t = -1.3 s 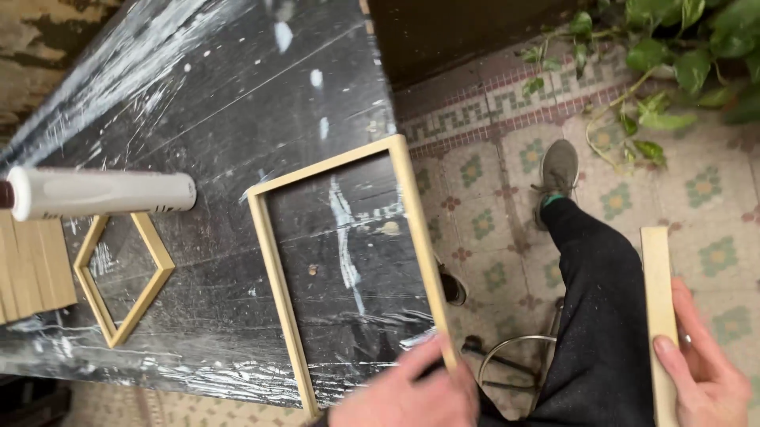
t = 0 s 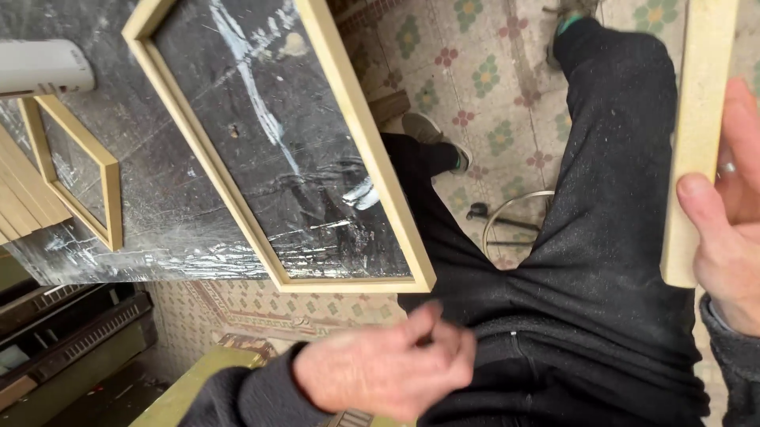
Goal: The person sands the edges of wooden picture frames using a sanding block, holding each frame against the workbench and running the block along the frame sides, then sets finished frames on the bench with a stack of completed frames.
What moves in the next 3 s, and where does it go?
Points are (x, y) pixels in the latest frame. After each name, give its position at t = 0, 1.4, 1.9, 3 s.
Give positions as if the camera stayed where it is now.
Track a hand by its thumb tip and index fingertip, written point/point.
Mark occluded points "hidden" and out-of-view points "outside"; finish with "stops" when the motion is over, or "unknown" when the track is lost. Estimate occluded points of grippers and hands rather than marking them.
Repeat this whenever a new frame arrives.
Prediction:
wooden sanding block: (701, 130) (378, 33) outside (595, 111)
large rectangular wooden frame: (285, 136) (299, 143) (296, 136) (269, 148)
left hand: (420, 357)/(449, 326) (433, 309)/(399, 212) (417, 315)/(397, 209) (379, 104)/(309, 55)
right hand: (678, 177)/(719, 91) (402, 69)/outside outside (602, 138)/(646, 26)

